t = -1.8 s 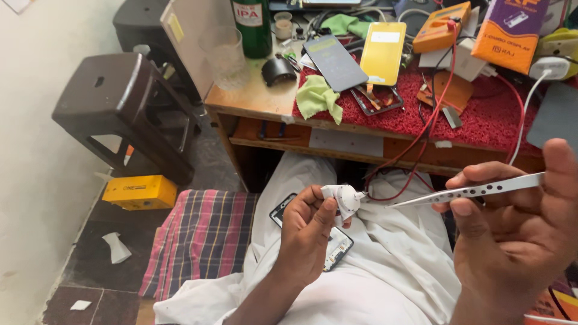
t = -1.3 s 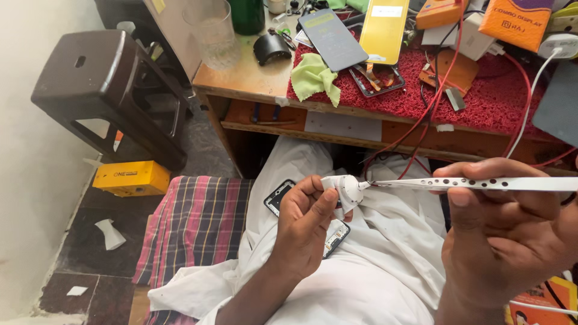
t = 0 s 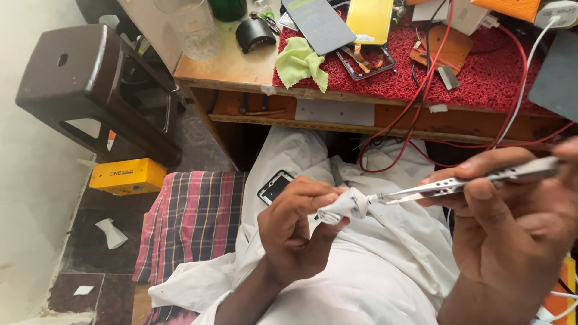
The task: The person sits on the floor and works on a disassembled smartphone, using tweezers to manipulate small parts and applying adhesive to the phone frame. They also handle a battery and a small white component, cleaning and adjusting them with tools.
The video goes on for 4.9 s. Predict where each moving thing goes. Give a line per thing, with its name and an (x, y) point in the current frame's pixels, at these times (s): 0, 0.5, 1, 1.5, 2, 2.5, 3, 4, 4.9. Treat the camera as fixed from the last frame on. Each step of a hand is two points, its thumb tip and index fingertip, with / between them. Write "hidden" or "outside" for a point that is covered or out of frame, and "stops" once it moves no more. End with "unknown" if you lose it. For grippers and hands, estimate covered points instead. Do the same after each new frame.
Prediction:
white glue tube: (347, 205) (347, 201) (356, 203) (357, 196) (361, 198) (357, 196) (358, 198) (351, 194) (348, 191)
perforated metal tweezers: (470, 181) (479, 220) (473, 241) (433, 232) (463, 234) (459, 233) (464, 238) (438, 203) (430, 196)
left hand: (346, 218)/(334, 199) (336, 202)/(335, 201) (340, 198)/(348, 200) (335, 193)/(344, 195) (340, 199)/(351, 199) (338, 195)/(348, 197) (337, 198)/(347, 200) (331, 195)/(335, 197) (332, 191)/(333, 193)
right hand: (489, 189)/(527, 170) (489, 218)/(488, 217) (485, 232)/(473, 225) (477, 278)/(462, 251) (451, 234)/(471, 242) (455, 244)/(482, 251) (454, 243)/(486, 249) (452, 216)/(462, 207) (444, 199)/(447, 190)

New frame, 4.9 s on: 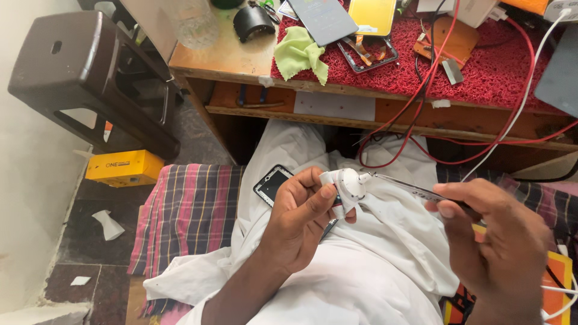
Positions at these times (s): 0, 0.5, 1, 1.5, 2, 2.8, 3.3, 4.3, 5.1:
white glue tube: (346, 188) (345, 187) (347, 190) (347, 189) (347, 189) (339, 180) (339, 178) (367, 203) (366, 210)
perforated metal tweezers: (429, 194) (419, 186) (419, 187) (414, 190) (421, 196) (469, 83) (506, 95) stops
left hand: (329, 187)/(330, 189) (329, 187)/(330, 190) (330, 189)/(333, 192) (330, 188)/(334, 192) (330, 188)/(332, 192) (325, 180)/(324, 184) (325, 181)/(329, 178) (357, 220)/(353, 218) (360, 219)/(365, 226)
right hand: (443, 198)/(446, 188) (427, 190)/(438, 182) (425, 187)/(433, 183) (421, 194)/(427, 184) (416, 199)/(430, 183) (470, 99)/(476, 85) (499, 101)/(523, 82) (379, 224)/(373, 211) (378, 227)/(372, 219)

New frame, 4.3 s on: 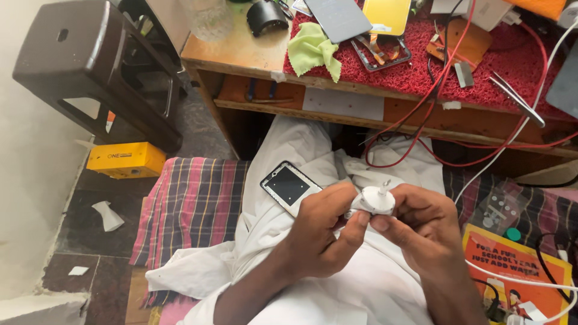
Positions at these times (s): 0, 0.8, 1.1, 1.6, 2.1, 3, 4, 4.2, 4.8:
white glue tube: (374, 201) (372, 208) (378, 198) (416, 172) (454, 181) (425, 190) (423, 207) (423, 206) (416, 204)
left hand: (364, 217)/(359, 215) (367, 216)/(371, 224) (368, 211)/(372, 206) (406, 193)/(405, 174) (401, 108)/(414, 102) (459, 76)/(482, 115) (443, 109)/(480, 132) (424, 107)/(474, 132) (414, 113)/(454, 135)
right hand: (384, 222)/(378, 210) (383, 225)/(377, 217) (381, 215)/(382, 207) (505, 120)/(441, 161) outside/(482, 170) (558, 127)/(469, 187) (494, 161)/(512, 128) (494, 168)/(513, 118) (492, 131)/(449, 201)

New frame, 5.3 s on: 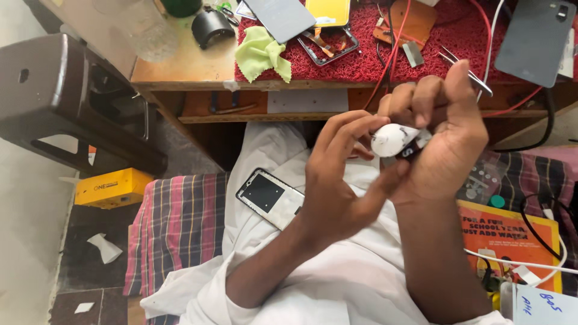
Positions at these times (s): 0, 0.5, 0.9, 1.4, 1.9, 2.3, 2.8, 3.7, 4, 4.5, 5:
white glue tube: (398, 142) (360, 130) (357, 146) (369, 146) (357, 132) (365, 127) (378, 143) (405, 159) (405, 156) (397, 148) (352, 133)
left hand: (392, 171)/(376, 130) (359, 147)/(355, 111) (361, 166)/(361, 123) (357, 171)/(359, 130) (350, 144)/(345, 144) (361, 140)/(349, 145) (383, 164)/(364, 137) (400, 187)/(378, 165) (396, 178)/(377, 180) (387, 164)/(367, 176) (349, 131)/(341, 160)
right hand: (472, 71)/(428, 130) (381, 153)/(393, 123) (378, 181)/(394, 145) (382, 175)/(394, 155) (352, 150)/(339, 128) (372, 127)/(358, 112) (389, 150)/(374, 130) (421, 172)/(396, 150) (422, 167)/(395, 157) (414, 157)/(386, 152) (352, 138)/(359, 123)

